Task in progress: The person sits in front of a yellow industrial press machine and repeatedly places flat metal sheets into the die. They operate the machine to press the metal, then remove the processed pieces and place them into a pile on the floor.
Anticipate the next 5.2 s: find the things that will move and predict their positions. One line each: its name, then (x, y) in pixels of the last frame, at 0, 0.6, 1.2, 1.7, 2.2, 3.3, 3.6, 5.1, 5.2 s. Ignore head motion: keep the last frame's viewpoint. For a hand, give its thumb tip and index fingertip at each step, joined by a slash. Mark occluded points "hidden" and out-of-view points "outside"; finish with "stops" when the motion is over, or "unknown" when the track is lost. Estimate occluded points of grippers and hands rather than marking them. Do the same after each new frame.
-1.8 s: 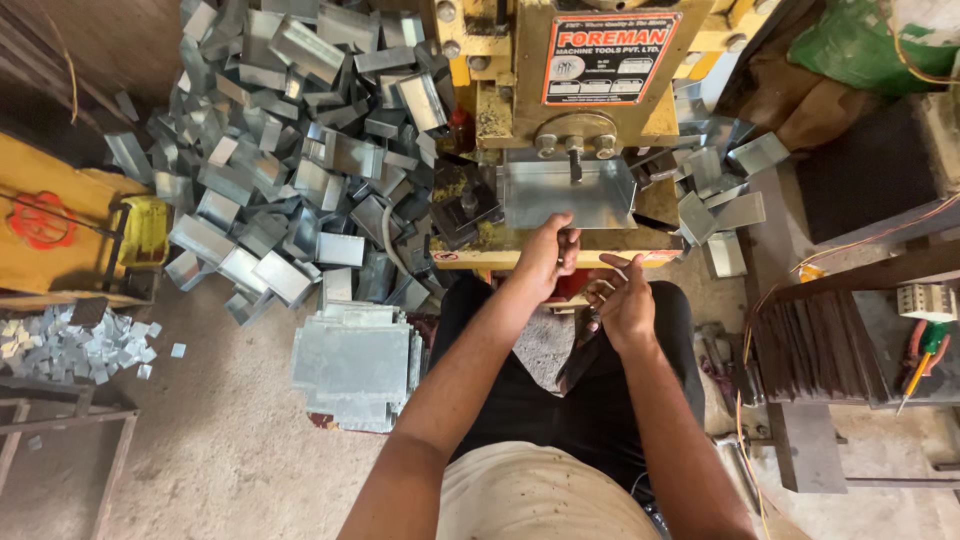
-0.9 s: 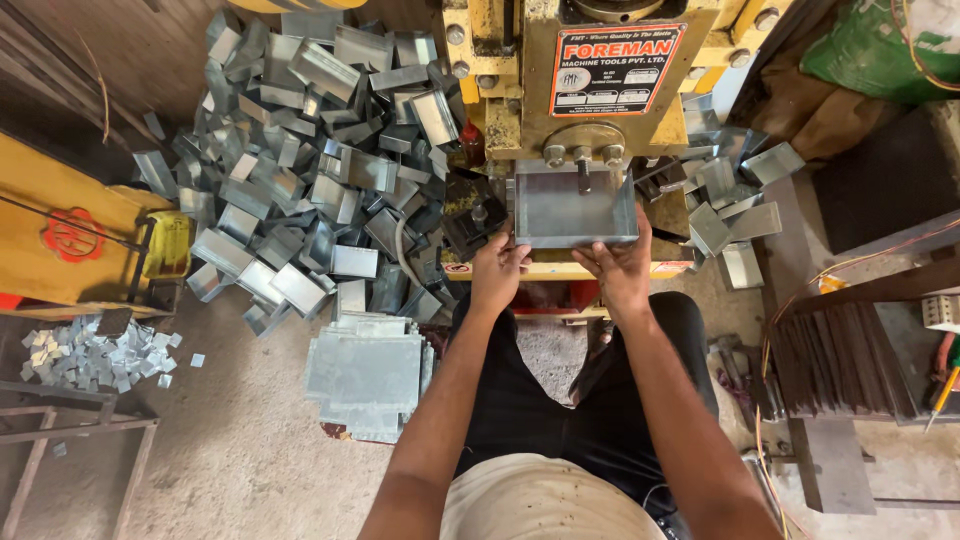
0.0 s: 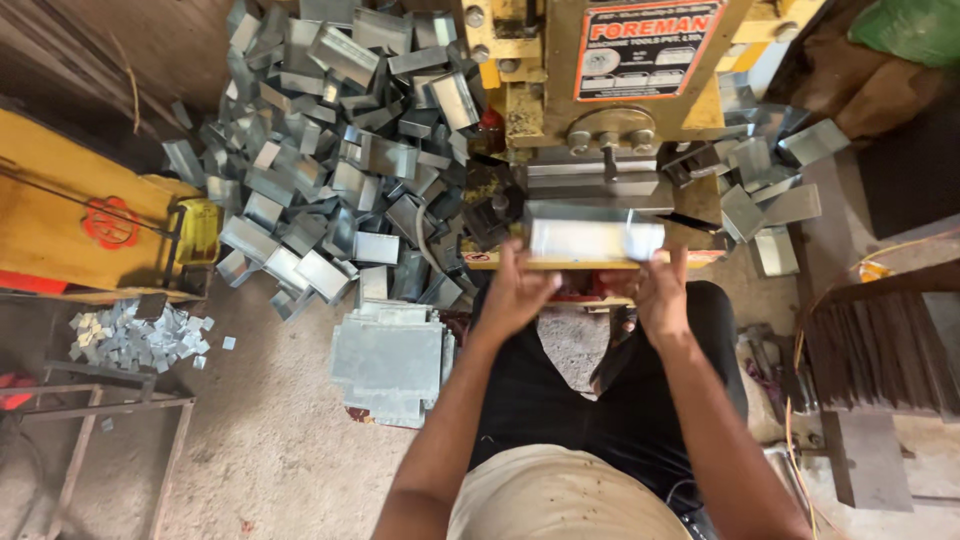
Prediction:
folded metal sheet tray: (593, 235) (870, 112) hidden hidden hidden hidden hidden hidden hidden
notched galvanized metal sheet: (387, 359) (383, 350) (419, 313) (592, 239) (597, 223) (611, 226) (601, 234) (626, 212) (597, 209)
left hand: (560, 279)/(527, 244) (438, 353)/(414, 331) (368, 327)/(359, 313) (523, 251)/(524, 232) (528, 255)/(540, 247) (584, 293)/(588, 257) (558, 268)/(556, 247) (557, 264)/(575, 257) (546, 255)/(554, 250)
right hand: (654, 257)/(656, 239) (824, 235)/(794, 209) (698, 284)/(672, 276) (646, 284)/(639, 267) (654, 261)/(665, 229) (631, 363)/(596, 359) (702, 270)/(691, 258) (655, 256)/(653, 240) (618, 266)/(609, 260)

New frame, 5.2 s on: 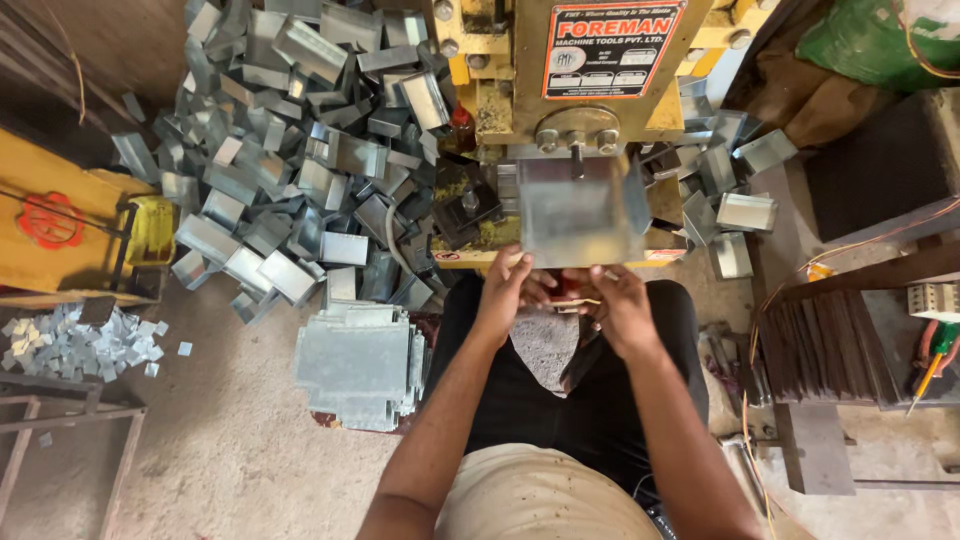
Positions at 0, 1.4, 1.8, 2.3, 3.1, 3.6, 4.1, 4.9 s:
notched galvanized metal sheet: (579, 212) (573, 196) (606, 252) (560, 236) (571, 194) (574, 200) (623, 249) hidden
left hand: (528, 257)/(536, 252) (569, 219)/(573, 245) (568, 264)/(569, 287) (522, 280)/(502, 250) (523, 235)/(498, 209) (538, 247)/(505, 194) (504, 314)/(495, 287) (414, 355)/(402, 344)
right hand: (599, 268)/(590, 262) (610, 264)/(599, 260) (701, 251)/(643, 226) (579, 277)/(637, 233) (591, 235)/(632, 206) (594, 231)/(629, 194) (699, 259)/(684, 249) (719, 264)/(690, 252)

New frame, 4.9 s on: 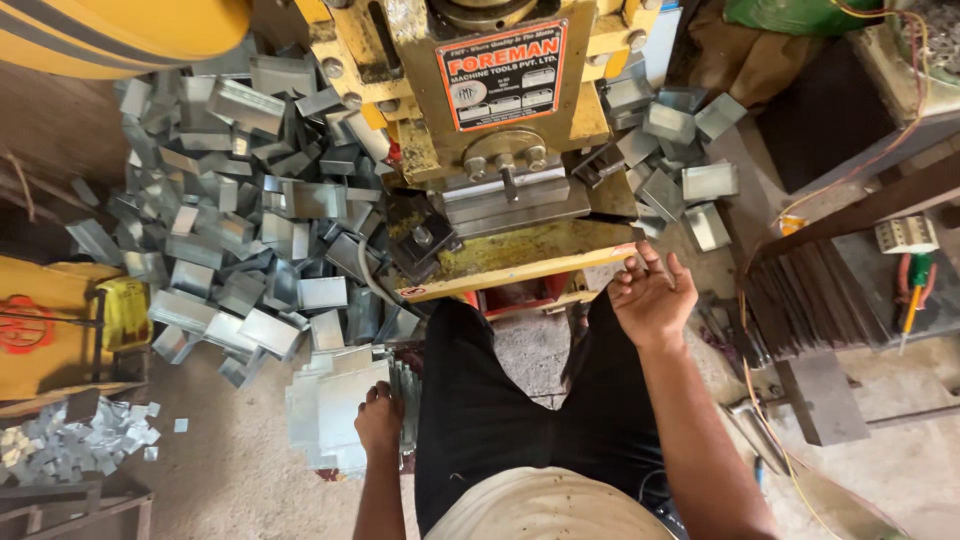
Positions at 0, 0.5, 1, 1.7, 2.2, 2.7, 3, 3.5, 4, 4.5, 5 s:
notched galvanized metal sheet: (342, 408) (407, 325) (534, 266) (528, 241) (536, 217) (535, 232) (512, 242) (524, 236) (525, 235) (531, 217) (526, 228)
left hand: (398, 395)/(385, 386) (338, 354)/(328, 347) (491, 323)/(490, 295) (466, 286)/(476, 271) (439, 281)/(481, 267) (514, 290)/(508, 259) (457, 281)/(465, 278) (469, 281)/(474, 268) (444, 279)/(470, 271) (446, 278)/(492, 265) (485, 283)/(480, 273)
right hand: (673, 257)/(644, 250) (579, 311)/(561, 295) (599, 300)/(596, 284) (607, 255)/(593, 234) (636, 215)/(600, 214) (584, 380)/(555, 373) (625, 267)/(620, 251) (622, 264)/(588, 264) (640, 245)/(584, 252) (596, 213)/(591, 215) (540, 279)/(523, 290)

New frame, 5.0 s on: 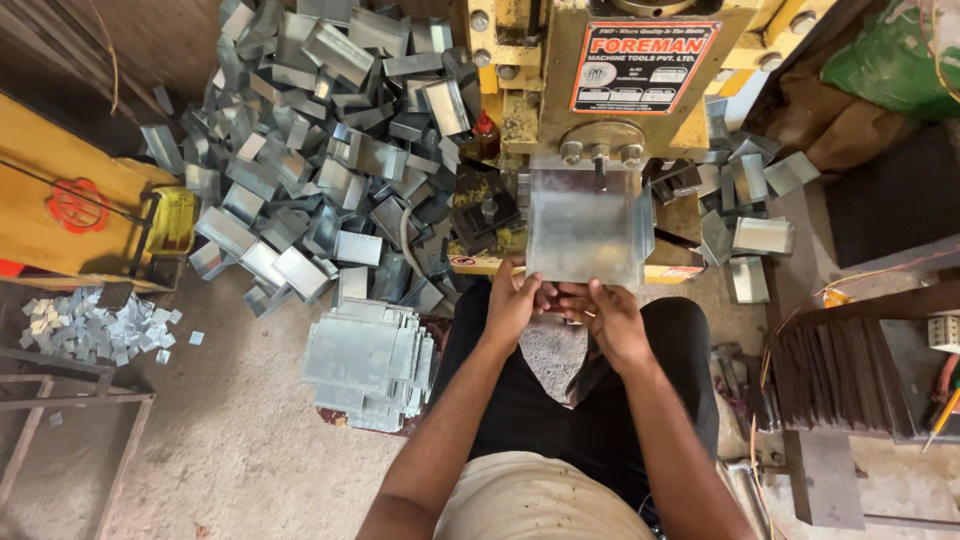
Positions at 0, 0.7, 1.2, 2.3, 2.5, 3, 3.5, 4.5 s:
notched galvanized metal sheet: (588, 229) (583, 227) (595, 218) (584, 212) (587, 208) (590, 249) (818, 151) hidden
stack of flat metal sheets: (369, 363) (369, 363) (369, 363) (369, 363) (369, 363) (369, 363) (369, 363) (401, 349)
left hand: (539, 271)/(534, 261) (556, 313)/(566, 314) (601, 241)/(603, 268) (531, 250)/(521, 223) (540, 245)/(511, 227) (557, 309)/(533, 262) (396, 327)/(359, 307) (390, 353)/(327, 339)
right hand: (595, 280)/(574, 287) (598, 275)/(587, 282) (658, 286)/(624, 292) (613, 253)/(644, 220) (616, 245)/(659, 216) (661, 268)/(665, 255) (791, 267)/(763, 254) (778, 327)/(759, 323)

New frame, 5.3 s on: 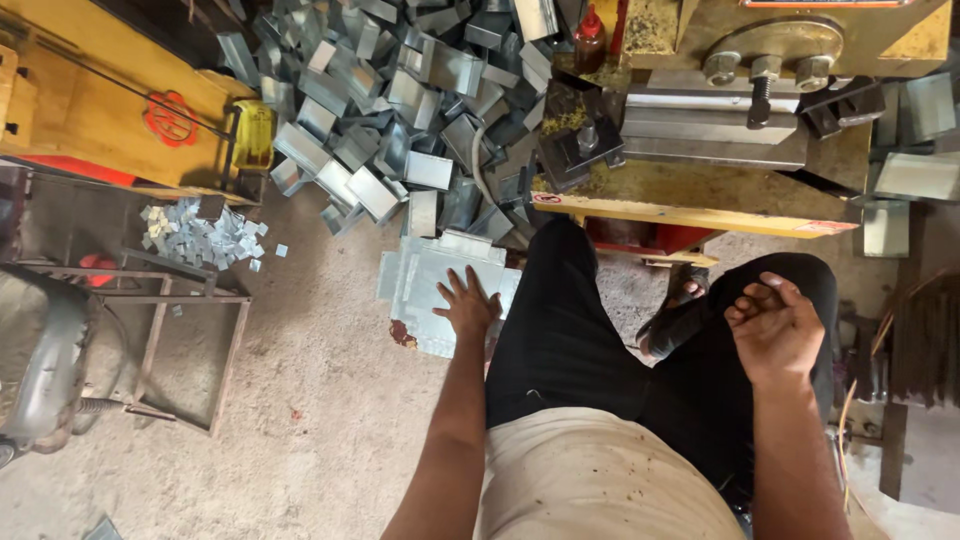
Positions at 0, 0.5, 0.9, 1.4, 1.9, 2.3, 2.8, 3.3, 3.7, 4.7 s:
notched metal sheet with dark spot: (446, 293) (448, 293) (444, 289) (447, 295) (438, 274) (615, 249) (686, 243) (703, 190) (707, 186) (719, 192)
left hand: (500, 297)/(467, 266) (503, 298)/(514, 263) (508, 292)/(507, 268) (416, 328)/(409, 340) (418, 289)/(422, 310) (606, 336)/(631, 323) (643, 309)/(635, 269) (615, 237)/(628, 228) (615, 217)/(632, 207) (661, 260)/(654, 214)
right hand: (788, 287)/(769, 282) (790, 292)/(771, 285) (789, 292)/(770, 285) (754, 276)/(735, 271) (740, 282)/(715, 276) (750, 313)/(681, 287) (743, 286)/(732, 256) (776, 233)/(795, 199) (797, 224)/(796, 192) (707, 364)/(682, 351)

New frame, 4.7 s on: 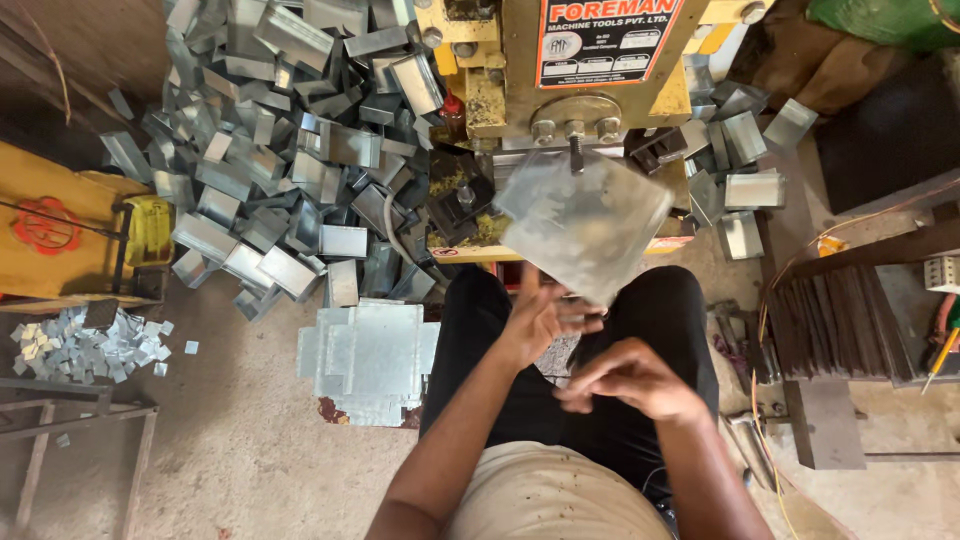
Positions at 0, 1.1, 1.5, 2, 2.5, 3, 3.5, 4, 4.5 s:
notched metal sheet with dark spot: (583, 222) (574, 209) (584, 205) (604, 210) (578, 219) (560, 201) (561, 202) (568, 176) (611, 253)
left hand: (550, 287)/(541, 250) (496, 239)/(519, 250) (479, 241)/(519, 239) (530, 263)/(551, 251) (544, 276)/(519, 249) (518, 246)/(515, 229) (541, 313)/(554, 308) (570, 248)/(567, 258) (550, 255)/(564, 260)
right hand: (603, 369)/(581, 362) (696, 240)/(638, 240) (698, 232)/(636, 236) (640, 244)/(644, 226) (581, 272)/(569, 270) (578, 247)/(557, 259) (577, 254)/(571, 262) (606, 257)/(589, 259) (697, 222)/(646, 207)

